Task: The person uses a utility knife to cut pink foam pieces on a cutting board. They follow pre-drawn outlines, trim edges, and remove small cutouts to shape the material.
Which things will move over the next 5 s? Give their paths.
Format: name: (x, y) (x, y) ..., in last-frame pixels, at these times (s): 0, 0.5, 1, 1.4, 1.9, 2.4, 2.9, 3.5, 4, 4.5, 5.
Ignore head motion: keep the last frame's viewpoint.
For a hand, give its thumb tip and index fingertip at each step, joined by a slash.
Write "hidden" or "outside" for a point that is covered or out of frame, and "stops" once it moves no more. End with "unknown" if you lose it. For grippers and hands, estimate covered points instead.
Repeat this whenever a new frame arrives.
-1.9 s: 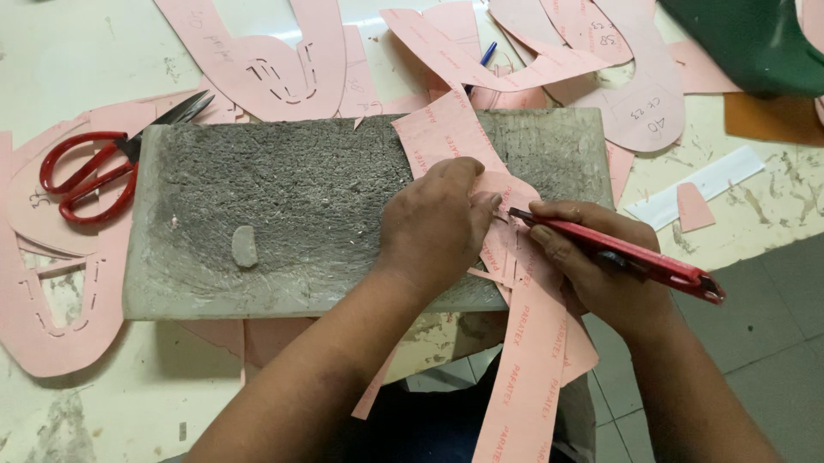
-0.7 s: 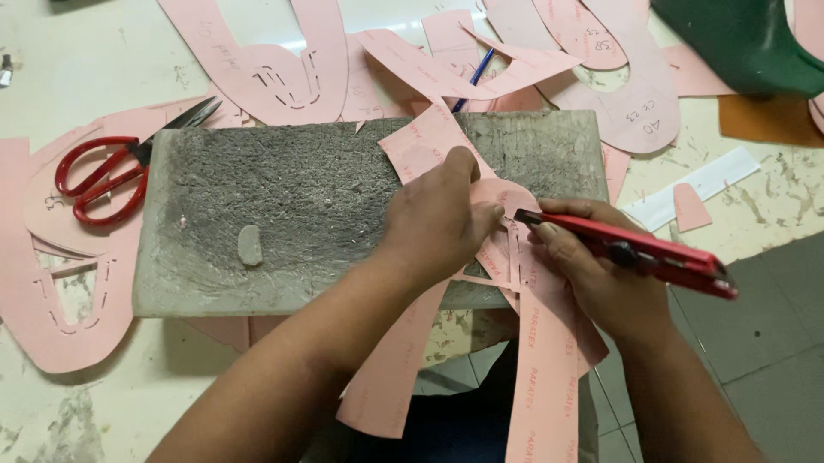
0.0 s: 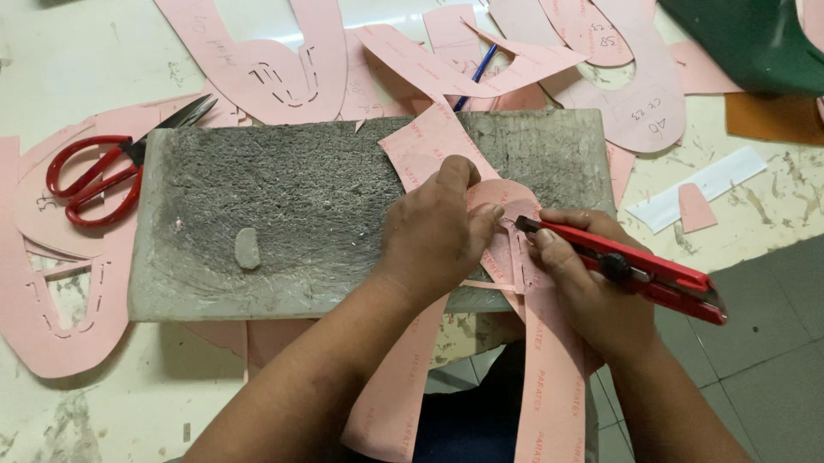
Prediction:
red utility knife: (622, 265) (616, 275) (651, 267) (776, 335) (755, 389) (586, 373) (715, 382) (685, 378) (658, 326) (610, 296) (597, 303)
pink U-shaped pattern piece with slits: (530, 244) (529, 241) (535, 240) (542, 221) (534, 219) (537, 208) (512, 169) (514, 166) (544, 199) (531, 196) (530, 197)
left hand: (498, 211)/(471, 182) (498, 210)/(470, 182) (498, 207)/(470, 184) (486, 212)/(473, 189) (513, 266)/(508, 239) (504, 278)/(493, 249) (486, 259)/(479, 240) (488, 254)/(482, 238) (496, 247)/(490, 218) (487, 239)/(473, 200) (487, 239)/(471, 200)
right hand: (547, 238)/(548, 219) (543, 243)/(544, 218) (575, 235)/(574, 219) (694, 300)/(685, 274) (634, 342)/(640, 327) (587, 327)/(576, 286) (644, 329)/(642, 292) (596, 318)/(598, 281) (579, 282)/(580, 248) (540, 264)/(537, 240) (528, 262)/(529, 240)

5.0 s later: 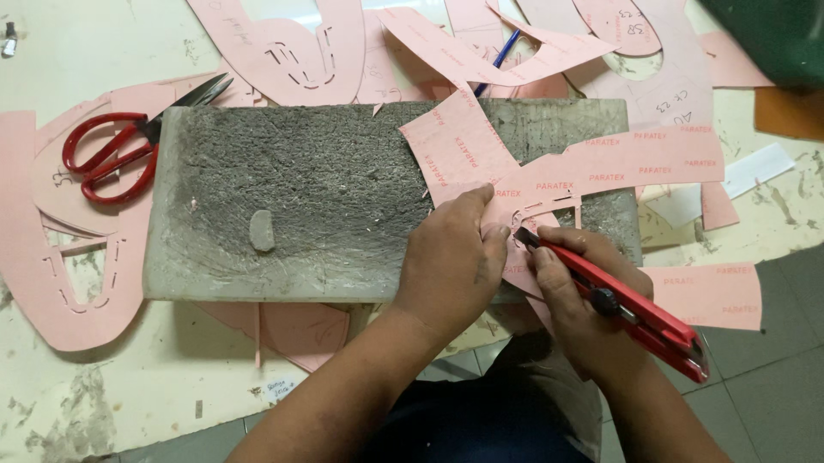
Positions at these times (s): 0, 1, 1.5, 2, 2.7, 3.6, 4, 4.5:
red utility knife: (613, 298) (622, 299) (622, 304) (627, 302) (631, 298) (614, 312) (622, 305) (656, 308)
right hand: (543, 254)/(545, 232) (550, 256)/(552, 232) (547, 262)/(547, 241) (550, 261)/(552, 237) (555, 261)/(557, 234) (542, 264)/(546, 244) (546, 263)/(545, 242) (578, 266)/(581, 242)

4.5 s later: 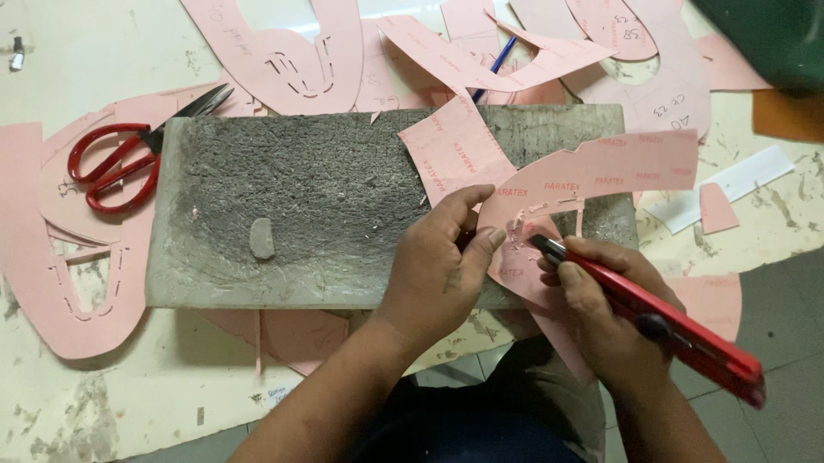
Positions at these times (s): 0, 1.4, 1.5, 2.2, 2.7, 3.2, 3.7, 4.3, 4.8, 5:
red utility knife: (650, 313) (594, 309) (593, 308) (584, 312) (584, 312) (586, 316) (599, 308) (601, 308) (646, 328) (615, 315)
pink U-shaped pattern piece with slits: (551, 184) (530, 169) (528, 166) (527, 170) (527, 173) (527, 173) (532, 175) (533, 175) (532, 163) (534, 167)
left hand: (496, 233)/(490, 196) (480, 231)/(482, 206) (481, 229)/(481, 208) (478, 230)/(482, 210) (480, 231)/(482, 209) (478, 230)/(481, 206) (478, 231)/(482, 212) (479, 231)/(484, 210) (478, 226)/(478, 211) (479, 227)/(476, 209)
right hand: (573, 271)/(576, 246) (532, 260)/(535, 234) (530, 259)/(538, 230) (522, 260)/(527, 236) (527, 262)/(530, 239) (527, 264)/(530, 240) (528, 266)/(527, 240) (533, 269)/(528, 238) (567, 271)/(582, 241) (540, 273)/(547, 243)

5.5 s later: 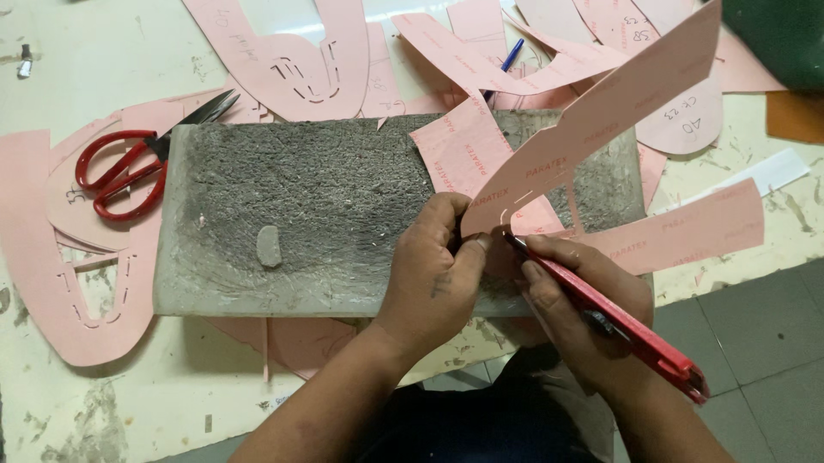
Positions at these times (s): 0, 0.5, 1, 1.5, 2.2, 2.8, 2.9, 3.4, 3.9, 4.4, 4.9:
red utility knife: (608, 315) (617, 313) (640, 309) (625, 304) (615, 312) (614, 326) (616, 324) (659, 314) (641, 300) (626, 312) (625, 321)
pink U-shaped pattern piece with slits: (533, 171) (534, 174) (543, 172) (546, 179) (542, 178) (544, 180) (545, 180) (561, 189) (562, 191) (550, 188) (549, 187)
left hand: (485, 236)/(480, 214) (485, 238)/(485, 218) (487, 236)/(485, 221) (491, 233)/(488, 218) (491, 235)/(487, 214) (489, 235)/(487, 215) (488, 235)/(488, 217) (510, 248)/(508, 203) (524, 297)/(518, 264) stops
right hand: (535, 274)/(532, 244) (530, 281)/(528, 248) (553, 275)/(556, 244) (546, 270)/(547, 238) (539, 275)/(540, 246) (536, 280)/(536, 254) (533, 284)/(530, 254) (581, 273)/(575, 245) (564, 268)/(562, 241) (556, 266)/(563, 247) (555, 266)/(562, 250)

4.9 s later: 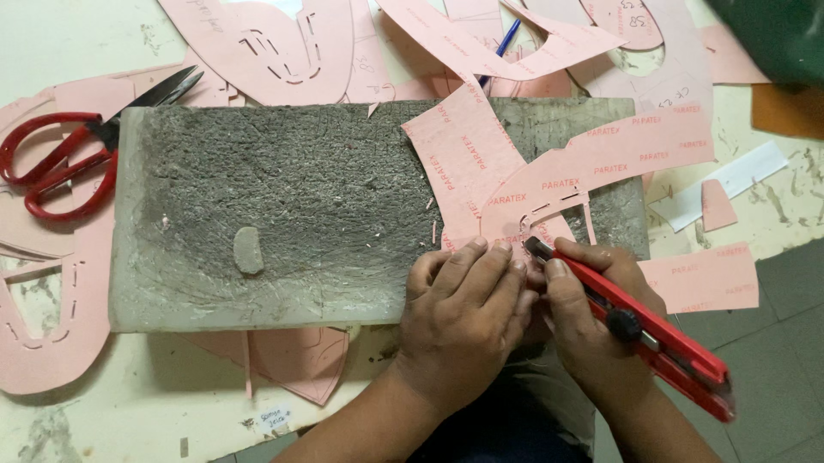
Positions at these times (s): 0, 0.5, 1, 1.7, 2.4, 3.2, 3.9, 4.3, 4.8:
red utility knife: (631, 322) (630, 329) (640, 326) (650, 323) (657, 313) (657, 308) (662, 304) (764, 318) (687, 326)
pink U-shaped pattern piece with slits: (556, 184) (557, 184) (558, 183) (560, 182) (559, 181) (571, 185) (579, 184) (572, 165) (487, 115)
left hand: (529, 297)/(519, 262) (527, 294)/(516, 261) (531, 290)/(521, 259) (533, 285)/(520, 255) (530, 291)/(515, 264) (510, 254)/(481, 189) (512, 243)/(509, 226) (501, 233)/(504, 221) (474, 206)/(471, 195)
right hand: (558, 266)/(565, 248) (560, 269)/(565, 252) (559, 280)/(566, 254) (561, 290)/(564, 259) (559, 285)/(563, 259) (570, 286)/(562, 256) (567, 285)/(563, 263) (677, 279)/(692, 245) (611, 288)/(604, 265)

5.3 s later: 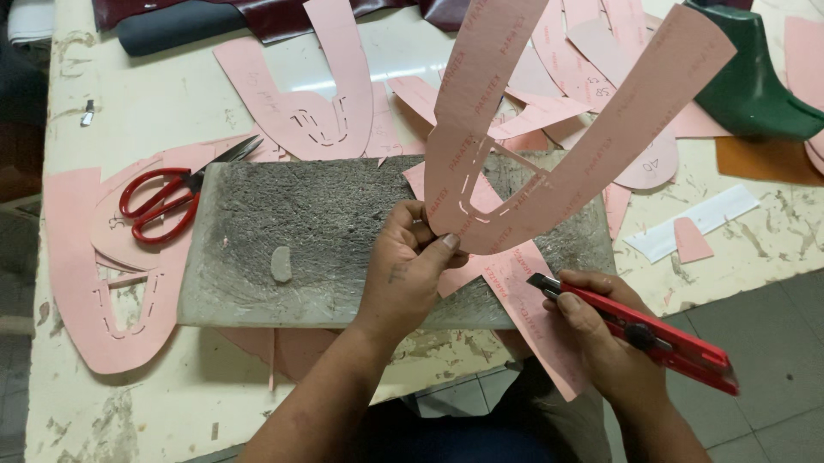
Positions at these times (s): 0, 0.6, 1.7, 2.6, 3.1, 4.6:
red utility knife: (635, 332) (638, 331) (686, 346) (699, 390) (630, 386) (652, 372)
pink U-shaped pattern piece with slits: (463, 161) (365, 153) (443, 184) (459, 243) (457, 240) (404, 226)
left hand: (452, 231)/(447, 219) (427, 220)/(421, 206) (448, 260)/(449, 229) (473, 351)/(455, 294) (483, 353)/(488, 305) (389, 292)/(384, 267)
right hand: (570, 298)/(567, 278) (571, 301)/(569, 280) (622, 320)/(621, 295) (614, 350)/(629, 330) (551, 340)/(571, 311) (624, 364)/(619, 335)

